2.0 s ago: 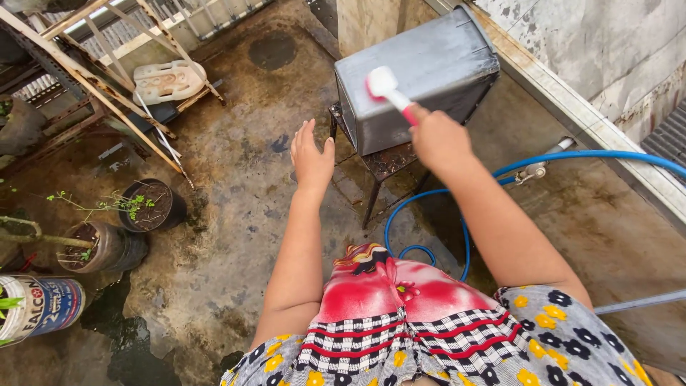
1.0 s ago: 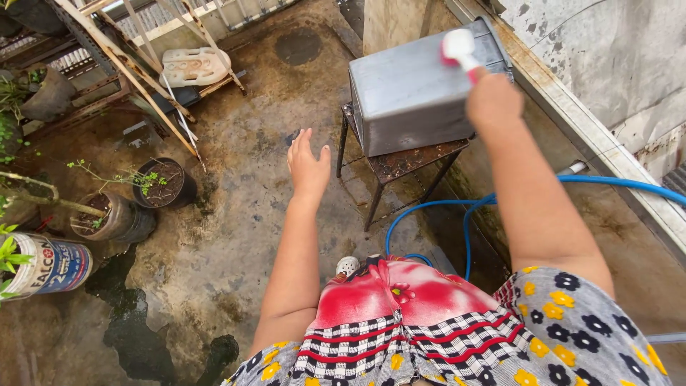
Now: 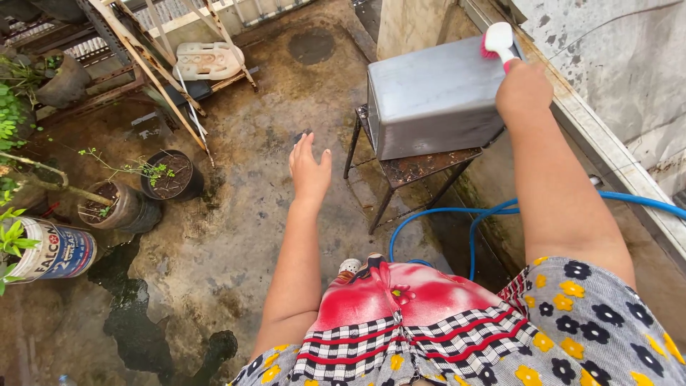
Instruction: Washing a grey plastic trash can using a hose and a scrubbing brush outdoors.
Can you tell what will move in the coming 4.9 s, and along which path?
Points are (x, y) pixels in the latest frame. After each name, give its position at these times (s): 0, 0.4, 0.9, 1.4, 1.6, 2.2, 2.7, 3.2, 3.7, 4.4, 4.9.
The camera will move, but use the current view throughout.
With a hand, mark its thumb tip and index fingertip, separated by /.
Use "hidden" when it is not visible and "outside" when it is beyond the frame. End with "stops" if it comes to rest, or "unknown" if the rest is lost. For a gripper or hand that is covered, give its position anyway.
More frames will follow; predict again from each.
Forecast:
white and pink scrubbing brush: (504, 51) (402, 67) (512, 51) (401, 88) (468, 80) (404, 108) (525, 94) (405, 119) (507, 102) (534, 95) (397, 112)
left hand: (327, 153)/(310, 135) (323, 157)/(306, 140) (318, 163)/(302, 148) (347, 153)/(333, 135) (354, 152)/(341, 133) (370, 146)/(356, 126) (371, 146)/(358, 126) (370, 146)/(356, 125) (367, 146)/(353, 126) (364, 148)/(350, 129) (360, 149)/(346, 130)
right hand: (511, 80)/(510, 69) (415, 97)/(411, 84) (514, 79)/(512, 68) (416, 125)/(417, 104) (477, 118)/(482, 99) (417, 152)/(419, 127) (517, 137)/(534, 112) (422, 161)/(422, 136) (502, 145)/(517, 121) (526, 138)/(542, 115) (413, 153)/(415, 127)

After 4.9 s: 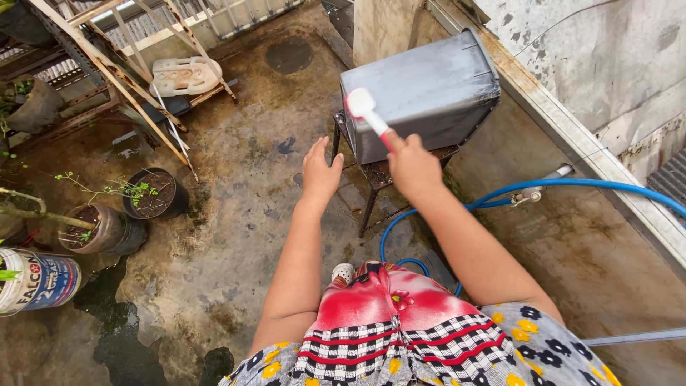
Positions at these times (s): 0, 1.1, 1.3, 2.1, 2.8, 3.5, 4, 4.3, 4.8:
white and pink scrubbing brush: (373, 118) (473, 66) (492, 58) (496, 53) (463, 37) (414, 72) (425, 88) (429, 92) (428, 109)
left hand: (340, 156)/(325, 137) (320, 158)/(306, 141) (321, 157)/(306, 141) (319, 165)/(305, 150) (300, 178)/(282, 165) (327, 166)/(310, 151) (357, 149)/(340, 128) (375, 143)/(360, 116) (379, 150)/(371, 116)
right hand: (391, 157)/(391, 132) (482, 98)/(481, 83) (494, 91)/(495, 77) (492, 89)/(502, 69) (477, 64)/(475, 52) (435, 101)/(427, 86) (430, 133)/(436, 111) (443, 134)/(446, 112) (434, 157)/(443, 131)

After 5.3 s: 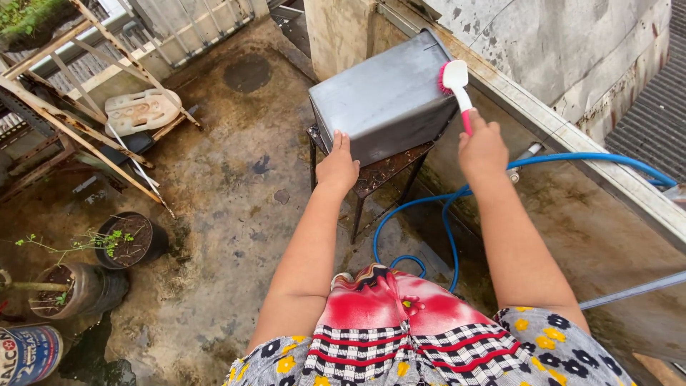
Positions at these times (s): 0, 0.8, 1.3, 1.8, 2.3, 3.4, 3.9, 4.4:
white and pink scrubbing brush: (461, 94) (438, 70) (328, 105) (401, 58) (361, 86) (442, 84) (383, 124) (433, 131)
left hand: (355, 165)/(342, 133) (340, 168)/(335, 138) (344, 167)/(335, 137) (338, 169)/(333, 135) (339, 169)/(332, 137) (340, 166)/(342, 153) (341, 166)/(343, 150) (351, 166)/(340, 143)
right hand: (465, 134)/(473, 110) (442, 107)/(450, 83) (350, 135)/(344, 115) (412, 88)/(413, 72) (384, 116)/(378, 98) (448, 124)/(456, 98) (402, 164)/(402, 139) (438, 176)/(447, 150)

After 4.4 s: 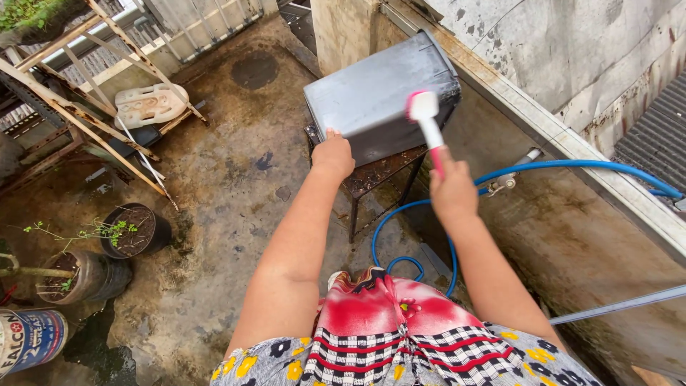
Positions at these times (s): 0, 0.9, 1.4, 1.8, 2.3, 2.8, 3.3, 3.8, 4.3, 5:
white and pink scrubbing brush: (430, 128) (370, 141) (430, 83) (369, 102) (339, 80) (402, 51) (362, 103) (390, 99) (456, 96) (450, 121)
grey plastic trash can: (383, 99) (385, 100) (383, 107) (381, 104) (367, 100) (365, 98) (368, 93) (371, 96) (377, 100) (383, 102)
left hand: (348, 162)/(337, 139) (349, 172)/(333, 136) (346, 172)/(331, 138) (345, 170)/(334, 143) stops
right hand: (435, 173)/(444, 147) (396, 184)/(392, 159) (438, 123)/(443, 98) (393, 136)/(390, 114) (357, 116)/(356, 96) (408, 89)/(412, 66) (380, 145)/(382, 119) (396, 146)/(404, 118) (462, 141)/(472, 115) (461, 162)/(468, 138)

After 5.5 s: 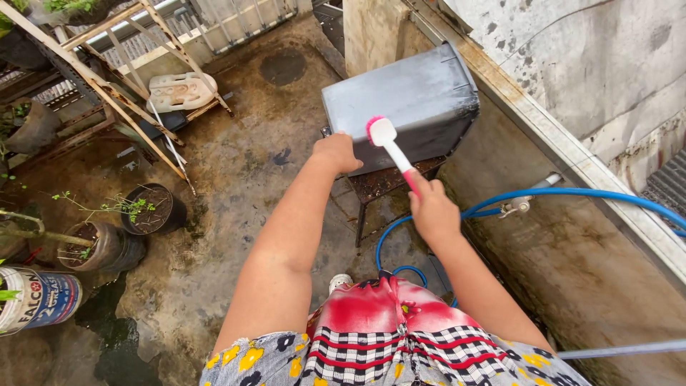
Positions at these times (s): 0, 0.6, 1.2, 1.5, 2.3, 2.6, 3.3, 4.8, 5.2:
white and pink scrubbing brush: (393, 151) (396, 113) (438, 79) (329, 109) (355, 108) (435, 83) (400, 99) (365, 121) (437, 108)
grey plastic trash can: (400, 108) (380, 101) (372, 102) (379, 96) (387, 98) (385, 99) (384, 100) (364, 97) (360, 98)
left hand: (360, 166)/(344, 150) (354, 168)/(343, 146) (349, 169)/(344, 141) (351, 170)/(345, 144) (355, 169)/(345, 136) (356, 168)/(345, 137) (354, 169)/(344, 138) (349, 170)/(346, 144) (347, 169)/(345, 146)
right hand: (411, 196)/(415, 172) (402, 158)/(410, 132) (438, 116)/(449, 96) (349, 145)/(344, 123) (373, 148)/(374, 124) (443, 124)/(451, 101) (414, 139)/(418, 117) (381, 166)/(386, 139) (432, 152)/(447, 129)

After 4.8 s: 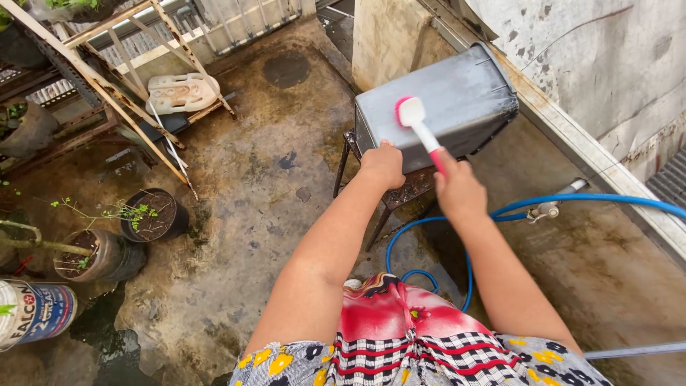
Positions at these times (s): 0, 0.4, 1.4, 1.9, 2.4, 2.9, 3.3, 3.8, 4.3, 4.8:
white and pink scrubbing brush: (421, 131) (495, 120) (437, 147) (549, 131) (558, 137) (523, 196) (517, 145) (569, 155) (460, 155) (515, 144)
grey plastic trash can: (435, 108) (434, 109) (450, 107) (456, 113) (477, 149) (463, 149) (449, 127) (455, 120) stops
left hand: (399, 179)/(393, 153) (398, 179)/(393, 155) (404, 176)/(395, 140) (406, 186)/(396, 149) (399, 228)/(399, 196) (393, 228)/(390, 198) (401, 215)/(388, 186) (391, 183)/(389, 164) (388, 180)/(375, 154) (401, 181)/(392, 153)
right hand: (436, 176)/(442, 150) (488, 164)/(505, 141) (449, 197)/(455, 171) (544, 171)/(561, 153) (543, 166)/(556, 160) (504, 197)/(521, 178) (499, 175)/(515, 163) (556, 185)/(569, 179) (465, 197)/(472, 177) (509, 183)/(520, 162)

